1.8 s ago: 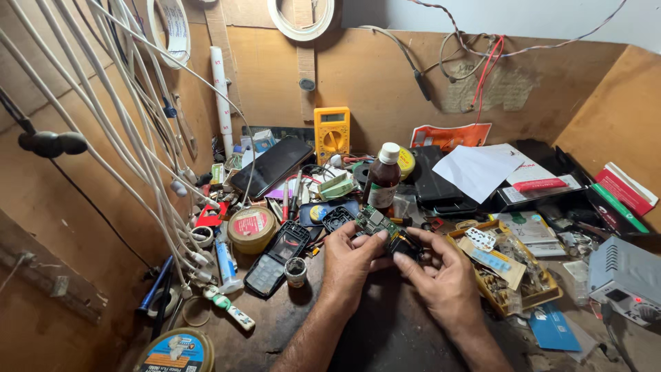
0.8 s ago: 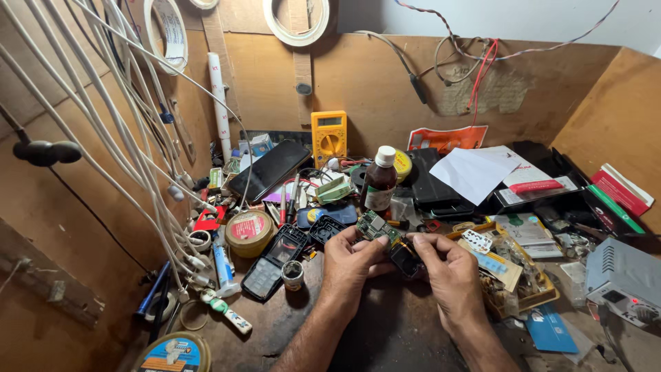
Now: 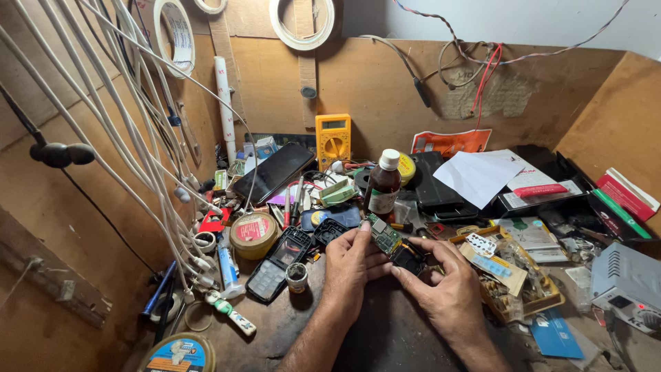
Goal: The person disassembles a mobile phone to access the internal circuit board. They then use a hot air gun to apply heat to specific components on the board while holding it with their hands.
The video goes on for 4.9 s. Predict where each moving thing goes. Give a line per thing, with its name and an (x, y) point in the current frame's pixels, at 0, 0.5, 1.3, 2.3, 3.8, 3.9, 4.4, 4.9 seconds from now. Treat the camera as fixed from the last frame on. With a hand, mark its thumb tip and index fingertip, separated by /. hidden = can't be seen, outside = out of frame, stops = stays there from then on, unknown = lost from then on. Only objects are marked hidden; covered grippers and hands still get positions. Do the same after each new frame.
left hand: (364, 224)/(380, 236) (362, 224)/(380, 234) (365, 224)/(382, 236) (391, 249)/(388, 236) (392, 247)/(388, 235) (394, 246)/(390, 233) (378, 228)/(386, 233) (380, 231)/(388, 234)
right hand: (394, 271)/(409, 241) (397, 269)/(409, 240) (399, 271)/(411, 242) (404, 271)/(413, 239) (418, 251)/(417, 239) stops

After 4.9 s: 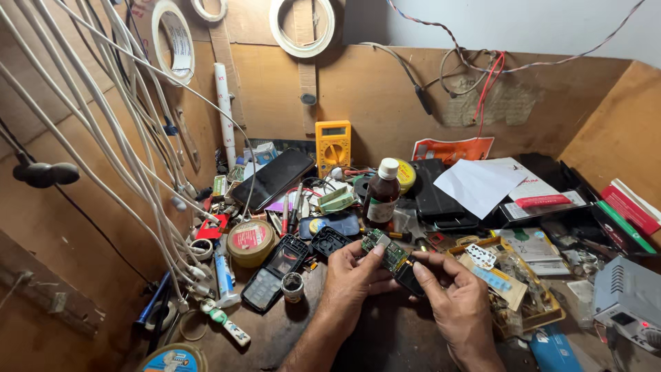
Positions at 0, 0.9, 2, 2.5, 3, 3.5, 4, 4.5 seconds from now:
left hand: (380, 245)/(389, 248) (385, 255)/(389, 246) (388, 256)/(389, 249) stops
right hand: (417, 268)/(413, 255) (439, 259)/(419, 254) (428, 268)/(423, 254) stops

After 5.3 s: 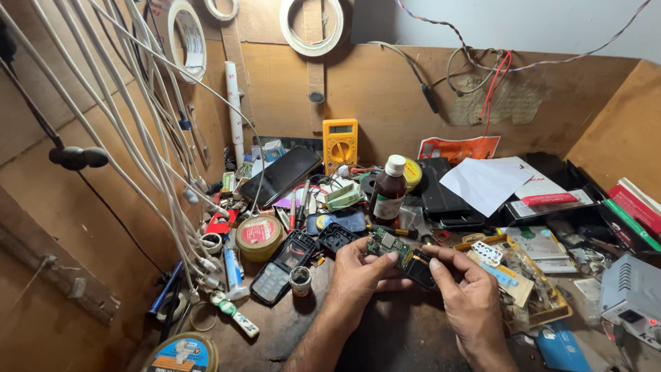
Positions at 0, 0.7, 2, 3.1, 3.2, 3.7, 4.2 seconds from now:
green phone circuit board with black end: (403, 256) (408, 258) (429, 243) (420, 259) (421, 258) (414, 254) (444, 248)
left hand: (395, 252)/(397, 244) (394, 249)/(397, 244) (402, 243)/(408, 236) (388, 225)/(403, 222) (393, 227)/(405, 224) (405, 234)/(408, 226) (419, 256)/(421, 249)
right hand: (433, 263)/(426, 250) (404, 278)/(417, 246) (431, 257)/(435, 243) (413, 275)/(424, 252) (413, 274)/(422, 251) (419, 272)/(416, 254) (462, 251)/(454, 248)

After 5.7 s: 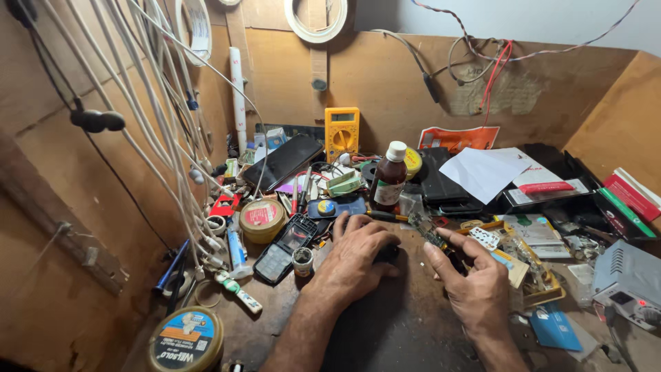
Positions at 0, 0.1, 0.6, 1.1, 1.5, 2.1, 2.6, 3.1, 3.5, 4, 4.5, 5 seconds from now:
green phone circuit board with black end: (438, 242) (439, 242) (434, 247) (398, 266) (395, 266) (395, 259) (395, 257) (395, 257) (394, 258) stops
black phone back housing: (382, 249) (385, 249) (310, 204) (322, 209) stops
left hand: (395, 277)/(397, 244) (398, 278)/(399, 243) (370, 227)/(365, 199) (367, 239)/(382, 205) (374, 278)/(378, 241) (375, 278)/(372, 244) (377, 272)/(373, 243) (375, 274)/(373, 243) (375, 273)/(373, 242) (374, 273)/(371, 243) (372, 272)/(367, 236) (372, 269)/(367, 234)
right hand: (430, 249)/(438, 232) (432, 249)/(441, 233) (420, 253)/(433, 235) (392, 281)/(401, 252) (393, 283)/(398, 244) (407, 272)/(417, 246) (404, 268)/(407, 236) (428, 257)/(424, 238) (425, 259)/(421, 239) (427, 260)/(425, 237) (416, 263)/(411, 240) (409, 272)/(407, 255)

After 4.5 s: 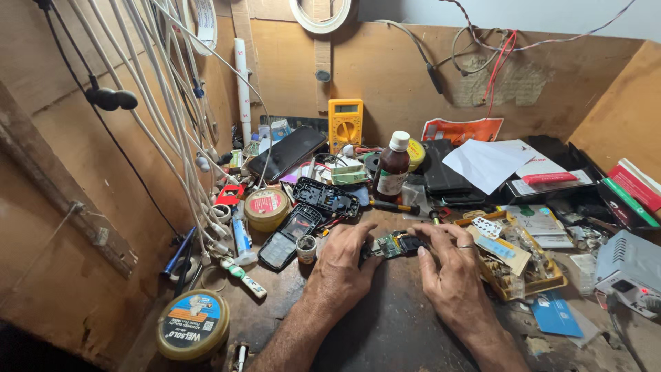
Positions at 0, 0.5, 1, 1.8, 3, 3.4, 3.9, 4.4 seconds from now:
left hand: (377, 260)/(372, 225) (377, 257)/(372, 222) (376, 259)/(372, 225) (379, 256)/(371, 218) (387, 261)/(381, 239) (382, 262)/(379, 235) (377, 262)/(374, 228) (378, 261)/(372, 224)
right hand: (421, 251)/(416, 229) (414, 260)/(412, 243) (415, 261)/(413, 240) (399, 268)/(397, 239) (404, 271)/(410, 237) (418, 261)/(418, 233) stops

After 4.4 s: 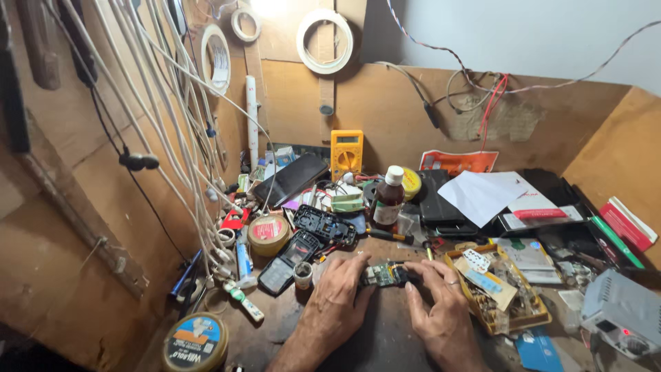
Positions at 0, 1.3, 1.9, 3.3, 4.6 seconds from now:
right hand: (410, 287)/(412, 264) (422, 296)/(427, 278) (420, 276)/(418, 261) (419, 291)/(416, 281) (397, 296)/(392, 280)

